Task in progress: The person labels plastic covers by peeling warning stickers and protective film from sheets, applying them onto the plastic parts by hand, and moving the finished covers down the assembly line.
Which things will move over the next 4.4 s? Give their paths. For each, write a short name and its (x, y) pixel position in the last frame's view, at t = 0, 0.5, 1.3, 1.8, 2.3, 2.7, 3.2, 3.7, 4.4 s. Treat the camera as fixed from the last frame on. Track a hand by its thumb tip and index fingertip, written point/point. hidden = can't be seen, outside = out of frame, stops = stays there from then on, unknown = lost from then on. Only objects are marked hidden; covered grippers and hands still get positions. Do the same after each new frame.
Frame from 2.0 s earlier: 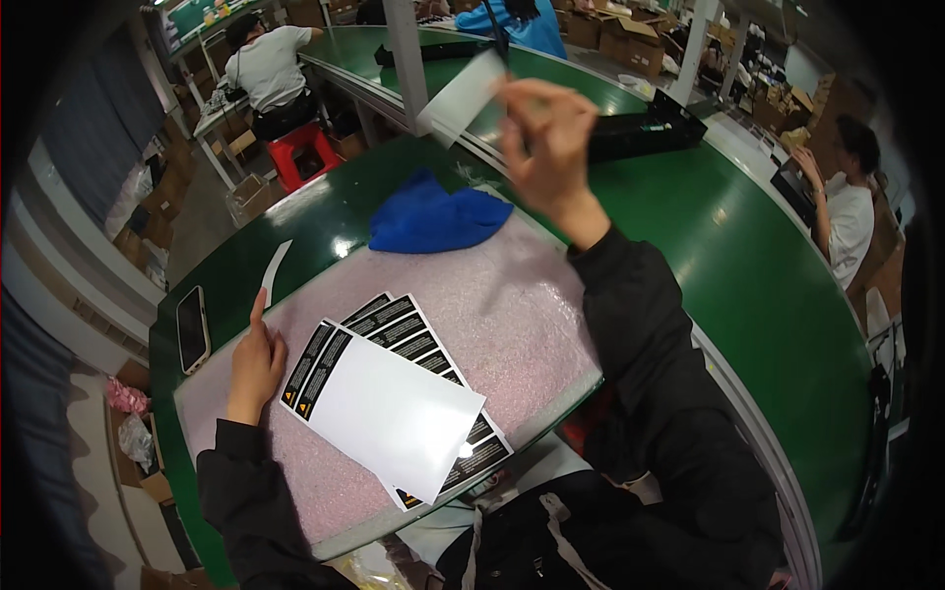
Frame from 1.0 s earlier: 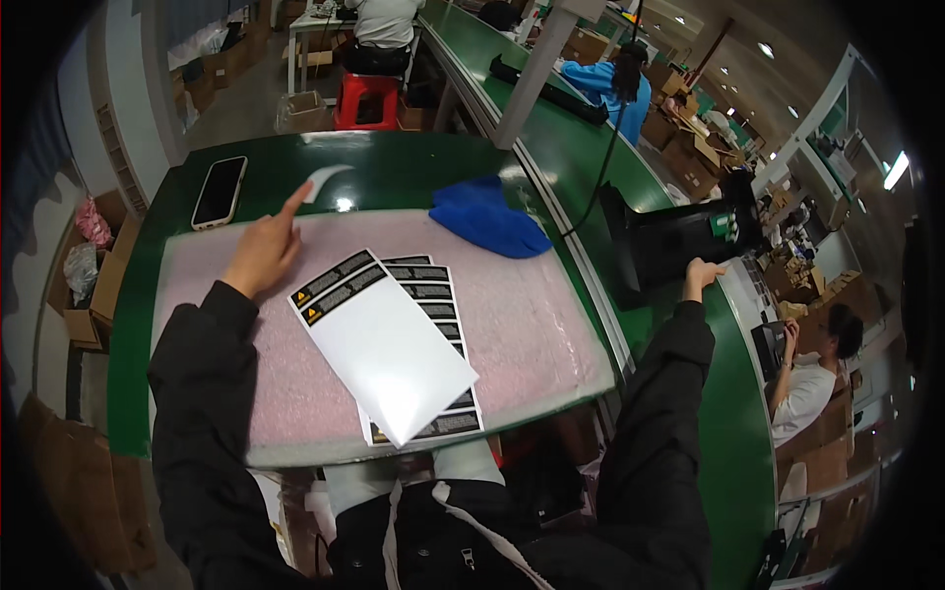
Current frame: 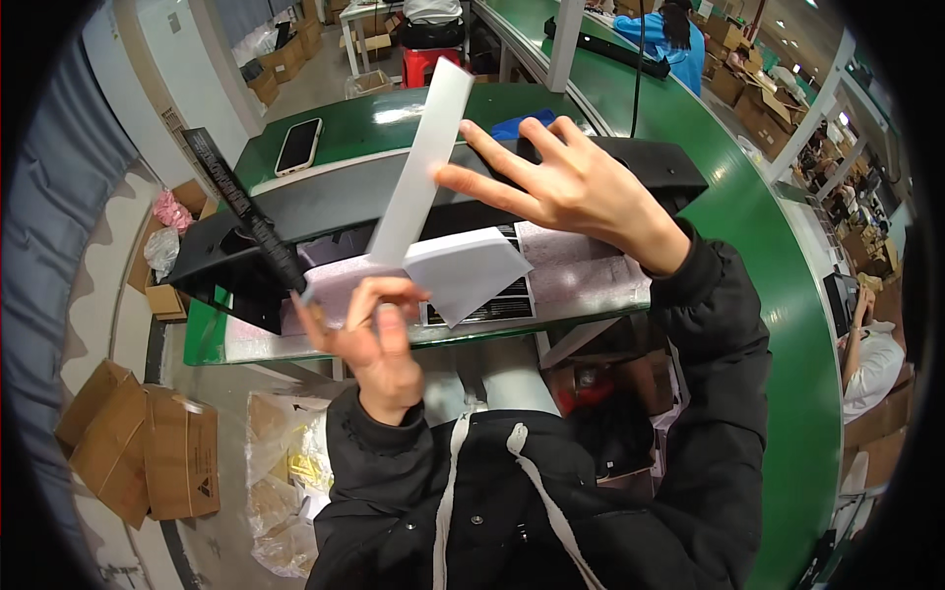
long black plastic cover: (443, 189) (496, 277) (517, 289) (517, 288) (517, 281) (526, 271) (546, 253) (549, 257) (552, 261)
black warning sticker: (421, 162) (715, 121) (611, 302) (607, 301) (609, 297) (614, 289) (618, 271) (616, 279) (618, 284)
black warning sticker: (247, 211) (416, 217) (385, 216) (401, 212) (404, 205) (430, 181) (454, 174) (450, 179) (446, 181)
left hand: (386, 311)/(330, 273) (514, 320)/(398, 284) (553, 356)/(421, 282) (555, 348)/(417, 283) (546, 329)/(402, 277) (541, 311)/(418, 251) (544, 299)/(442, 232) (534, 304)/(443, 239) (542, 311)/(428, 247)
right hand: (518, 160)/(447, 134) (737, 248)/(687, 131) (624, 285)/(642, 278) (614, 291)/(633, 281) (614, 288)/(632, 276) (620, 284)/(631, 265) (638, 266)/(663, 249) (640, 273)/(671, 259) (638, 281)/(683, 267)

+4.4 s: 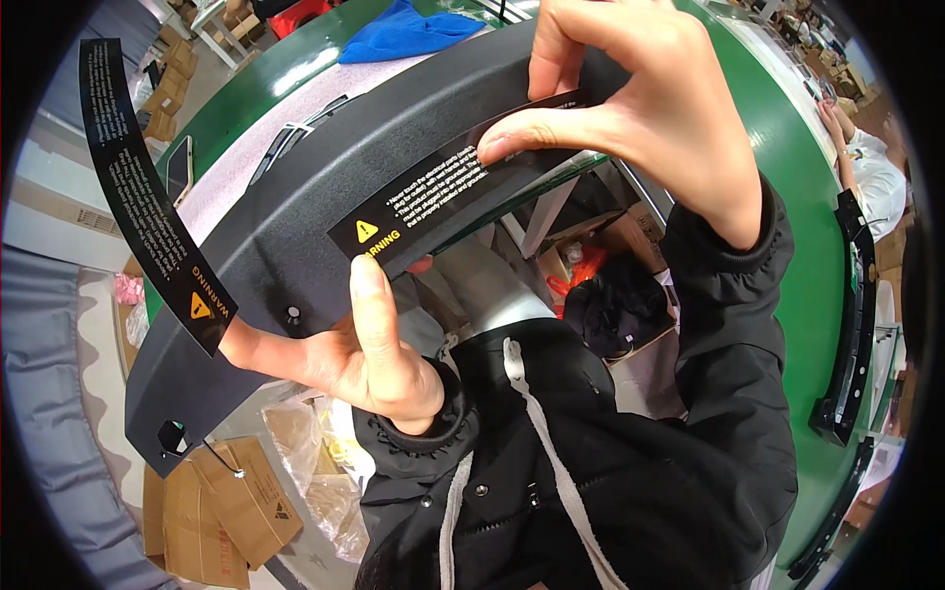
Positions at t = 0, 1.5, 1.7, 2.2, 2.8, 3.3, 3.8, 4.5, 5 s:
long black plastic cover: (343, 187) (378, 201) (378, 140) (879, 144) (749, 94) (730, 99) hidden hidden hidden
black warning sticker: (455, 171) (525, 214) (657, 269) hidden hidden hidden hidden hidden hidden
black warning sticker: (140, 206) (108, 301) (349, 80) (315, 79) (300, 79) (298, 100) (294, 123) (302, 129) (296, 124)
left hand: (367, 258)/(185, 270) (345, 255)/(184, 299) (625, 303)/(299, 130) (811, 288)/(782, 18) (336, 169)/(304, 89) (318, 159)/(296, 109) (288, 162)/(292, 133) (276, 175)/(284, 161) (282, 178)/(271, 137)
right hand: (500, 149)/(576, 97) (768, 201)/(743, 104) (750, 174)/(712, 122) (797, 127)/(790, 116) (797, 117)/(788, 111) (775, 81)/(774, 72) (373, 5)/outside (344, 118)/(323, 106) (348, 115)/(331, 102)

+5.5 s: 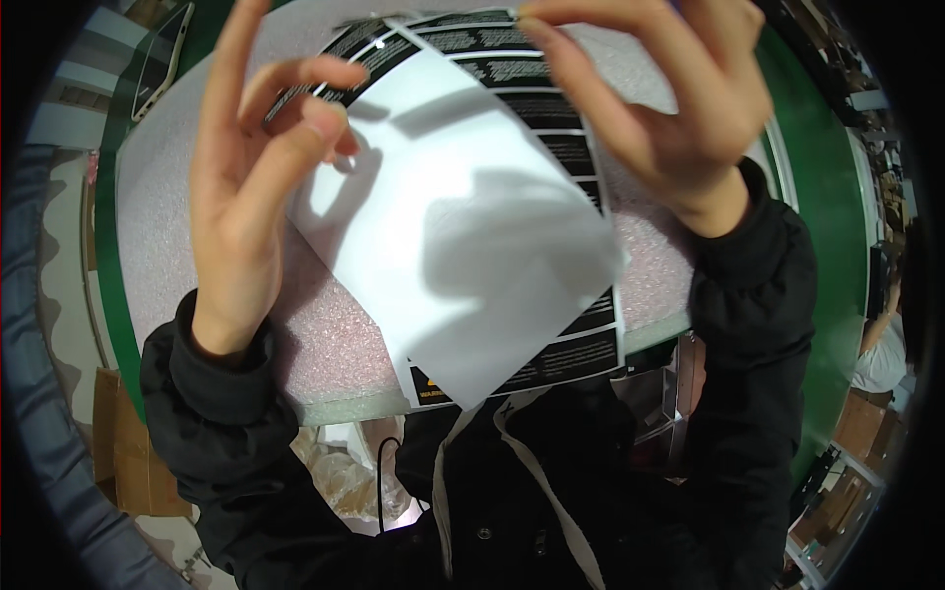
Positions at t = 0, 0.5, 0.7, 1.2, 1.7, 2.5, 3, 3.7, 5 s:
long black plastic cover: outside outside outside outside outside outside outside outside (813, 137)
black warning sticker: (428, 15) outside (431, 23) outside outside outside outside (365, 9) (870, 191)
left hand: (329, 124)/outside (349, 139)/(356, 63) (356, 150)/(354, 61) (371, 154)/(341, 35) (350, 196)/(416, 72) (351, 207)/(453, 112) (363, 213)/(459, 131) (346, 215)/(448, 144) (404, 208)/(488, 149)
right hand: (554, 62)/(560, 27) (537, 32)/outside (513, 48)/(486, 1) (531, 48)/outside (527, 45)/outside (486, 94)/outside (474, 129)/outside (455, 139)/outside (863, 168)/(870, 205)

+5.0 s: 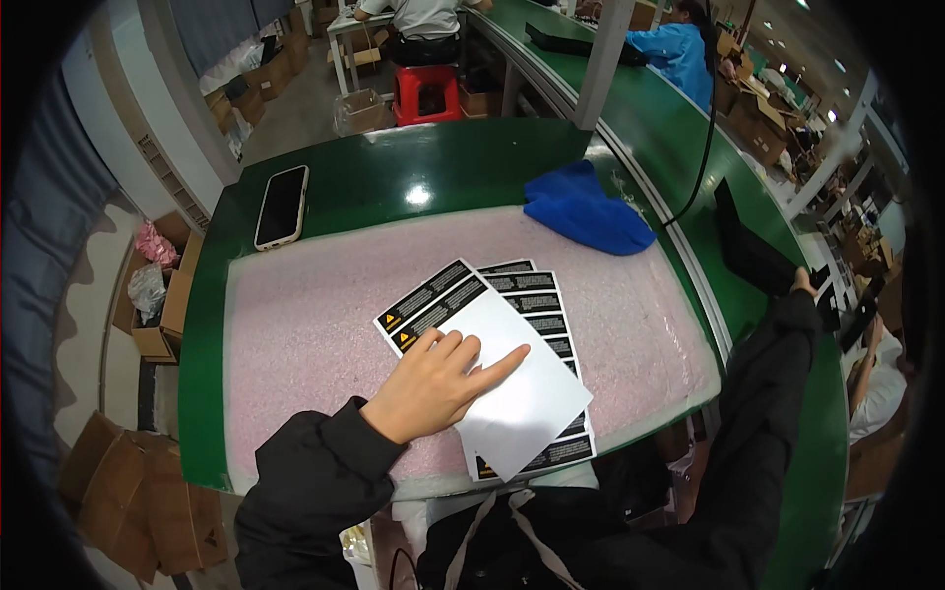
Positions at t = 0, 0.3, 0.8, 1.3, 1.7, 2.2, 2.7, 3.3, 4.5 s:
long black plastic cover: (768, 263) (774, 263) (859, 217) (578, 263) (563, 415) (608, 441) (557, 445) (568, 450) (587, 451)
black warning sticker: (820, 277) (850, 274) hidden (496, 325) (471, 443) (709, 434) (665, 447) (655, 457) (670, 451)
left hand: (473, 375)/(521, 347) (472, 370)/(526, 340) (463, 362)/(511, 313) (520, 481)/(517, 421) (565, 421)/(541, 351) (606, 477)/(604, 489) (606, 498)/(586, 520) (579, 519)/(587, 519) (592, 481)/(589, 511)

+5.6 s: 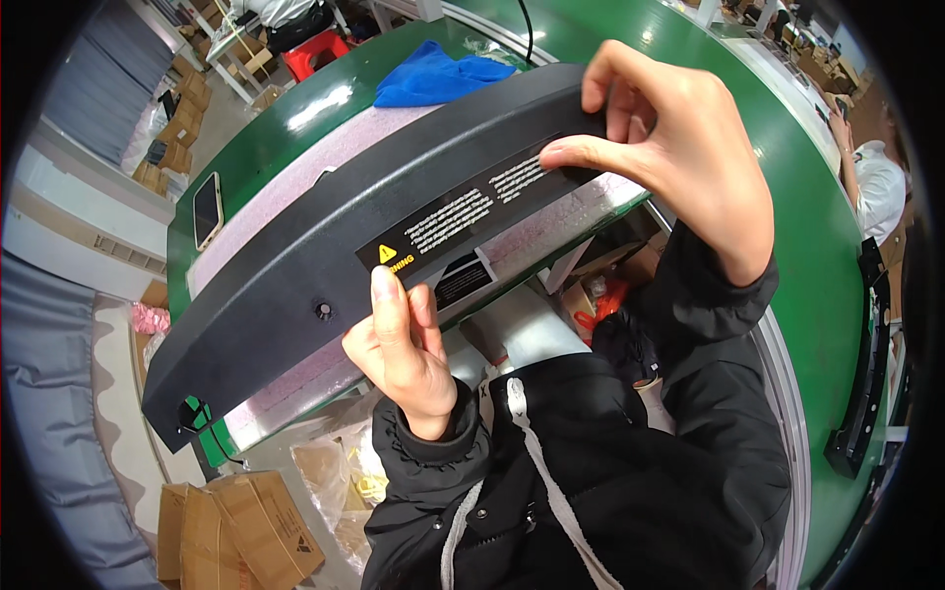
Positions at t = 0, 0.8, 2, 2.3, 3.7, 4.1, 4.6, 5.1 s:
long black plastic cover: (369, 221) (384, 215) (752, 161) (736, 122) hidden hidden hidden hidden
black warning sticker: (470, 206) (472, 203) (715, 111) hidden hidden hidden hidden hidden
white sticker backing sheet: hidden hidden (337, 263) (337, 263) (403, 244) (422, 240) (426, 251) (430, 255)
black warning sticker: hidden hidden (302, 216) (302, 216) (343, 161) (356, 149) (348, 157) (346, 159)
black warning sticker: hidden hidden (315, 221) (315, 221) (353, 185) (367, 177) (368, 167) (368, 169)
left hand: (368, 271)/(432, 327) (354, 272)/(389, 227) (437, 225)/(404, 200) (339, 248)/(302, 250) (314, 202)/(311, 198) (315, 187)/(322, 186) (331, 195)/(341, 193) (334, 198)/(344, 193)
right hand: (570, 154)/(592, 116) (668, 147)/(632, 73) (806, 208)/(790, 243) (754, 114)/(762, 144) (378, 150)/(363, 135) (348, 202)/(355, 178) (344, 201)/(362, 202) (349, 197)/(366, 202)

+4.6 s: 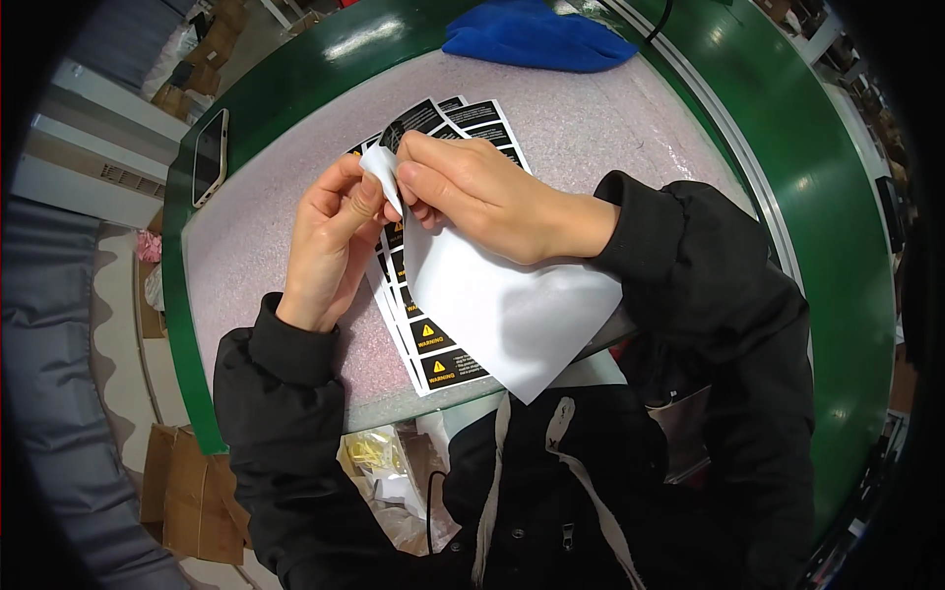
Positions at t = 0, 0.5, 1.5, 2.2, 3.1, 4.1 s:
white sticker backing sheet: (495, 273) (496, 274) (346, 251) (329, 233) stops
black warning sticker: (406, 122) (403, 125) (408, 68) (435, 82) (352, 54) (325, 86)
black warning sticker: (433, 140) (432, 142) (404, 113) (419, 182) (456, 74) hidden
left hand: (369, 174)/(385, 171) (373, 179)/(389, 170) (259, 174)/(263, 171) (408, 235)/(417, 127) (390, 277)/(330, 131) (392, 210)/(323, 130)
right hand: (391, 193)/(415, 192) (399, 188)/(423, 193) (450, 69)/(454, 109) (404, 173)/(420, 143) (420, 153)/(434, 145) unknown

